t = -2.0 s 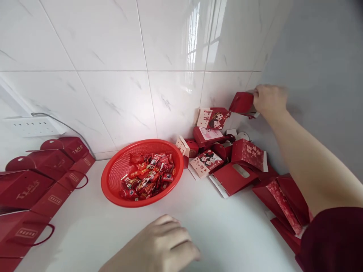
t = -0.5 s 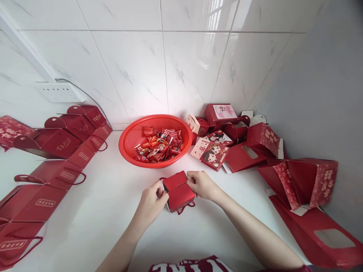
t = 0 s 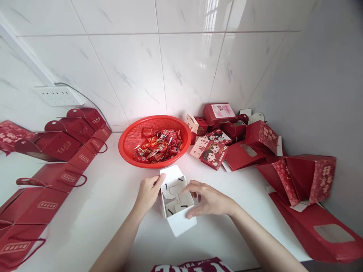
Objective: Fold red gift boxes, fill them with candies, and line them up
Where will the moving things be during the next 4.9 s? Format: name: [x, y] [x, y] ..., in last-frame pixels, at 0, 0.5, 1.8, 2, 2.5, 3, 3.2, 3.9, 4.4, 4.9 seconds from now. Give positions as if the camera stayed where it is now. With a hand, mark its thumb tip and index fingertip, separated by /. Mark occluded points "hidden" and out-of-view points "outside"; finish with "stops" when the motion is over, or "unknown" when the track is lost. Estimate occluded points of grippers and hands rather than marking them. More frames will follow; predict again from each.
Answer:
small red gift box with cord handles: [177, 201] [179, 197] [178, 190] [178, 187] stops
left hand: [166, 177]/[160, 191] [169, 185]/[168, 189] [176, 211]/[164, 167] [177, 207]/[163, 167] [177, 207]/[167, 167] [177, 204]/[170, 168] stops
right hand: [188, 219]/[181, 198] [191, 207]/[187, 207] [184, 211]/[189, 171] [194, 175]/[189, 153] [165, 151]/[155, 156] [158, 148]/[151, 151] [144, 157]/[139, 163] [167, 148]/[168, 148] [166, 138]/[167, 135] [164, 147]/[171, 145]

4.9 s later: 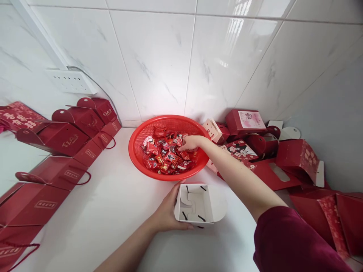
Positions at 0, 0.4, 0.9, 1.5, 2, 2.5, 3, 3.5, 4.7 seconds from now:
small red gift box with cord handles: [195, 204] [195, 203] [195, 205] [195, 203] [194, 203] [194, 208] [198, 230] [198, 230] [196, 216]
dark red candy packet with cartoon face: hidden hidden hidden hidden hidden [195, 148] [199, 190] [194, 185] [188, 218]
left hand: [193, 232]/[186, 180] [193, 232]/[185, 179] [193, 232]/[186, 180] [193, 234]/[187, 181] [193, 233]/[188, 181] [187, 241]/[181, 182] [191, 195]/[194, 200] [193, 183]/[192, 192] [180, 210]/[171, 220]
right hand: [178, 152]/[185, 150] [183, 153]/[184, 149] [188, 153]/[184, 148] [181, 134]/[175, 137] [183, 158]/[177, 155] [200, 151]/[193, 146] [211, 221]/[194, 225] [210, 191]/[208, 180] [196, 210]/[192, 217]

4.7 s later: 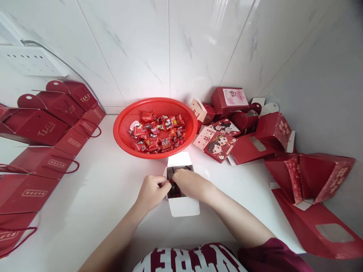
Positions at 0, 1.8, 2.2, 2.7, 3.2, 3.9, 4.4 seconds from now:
dark red candy packet with cartoon face: [175, 190] [185, 185] stops
red candy packet with white label: hidden hidden hidden hidden [169, 120] [179, 140] [179, 137]
left hand: [167, 184]/[158, 192] [142, 162]/[134, 148] [141, 163]/[137, 150] [142, 163]/[139, 151] [143, 162]/[139, 149] [167, 144]/[170, 141] [170, 135]/[172, 140]
right hand: [182, 182]/[179, 189] [158, 121]/[159, 119] [157, 119]/[158, 115] [158, 125]/[159, 122] [166, 122]/[167, 120] [189, 147]/[185, 140] [182, 142]/[182, 135]

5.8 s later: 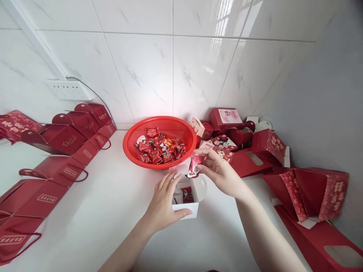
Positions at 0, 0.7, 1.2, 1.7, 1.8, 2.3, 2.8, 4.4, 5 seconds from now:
red candy packet with white label: [195, 167] [192, 178] [180, 194] [176, 201] [179, 197] stops
small orange-red candy: hidden hidden hidden hidden hidden [169, 141] [168, 139] [187, 200] [187, 200]
left hand: [190, 212]/[183, 176] [187, 207]/[177, 171] [187, 209]/[177, 173] [185, 210]/[176, 174] [184, 210]/[176, 175] [182, 211]/[176, 176] [181, 211]/[176, 176] [170, 212]/[171, 188] [177, 183]/[183, 176]
right hand: [199, 166]/[195, 154] [195, 180]/[193, 174] [185, 190]/[181, 196] [180, 199]/[182, 203] [180, 186]/[177, 194] [170, 150]/[170, 148] [168, 142]/[166, 143] [200, 213]/[197, 179] [194, 231]/[192, 188]

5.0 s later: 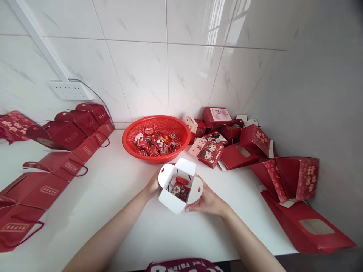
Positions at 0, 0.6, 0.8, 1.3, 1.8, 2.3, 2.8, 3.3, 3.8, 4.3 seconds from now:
small red gift box with cord handles: [180, 187] [186, 180] [182, 178] [177, 182] [173, 185] [173, 187] [171, 189] [165, 184] [162, 184] [136, 181]
left hand: [171, 169]/[178, 165] [167, 193]/[168, 174] [171, 201]/[175, 180] [167, 184]/[171, 175] [170, 183]/[167, 166] [170, 182]/[170, 169] [178, 196]/[170, 169] [167, 199]/[172, 169] [161, 174]/[166, 166] [146, 187]/[144, 171]
right hand: [187, 212]/[185, 176] [206, 177]/[199, 169] [199, 199]/[189, 176] [182, 183]/[189, 161] [185, 181]/[177, 179] [184, 185]/[176, 182] [181, 194]/[172, 185] [173, 196]/[165, 185] [189, 182]/[182, 175] [185, 188]/[178, 181]

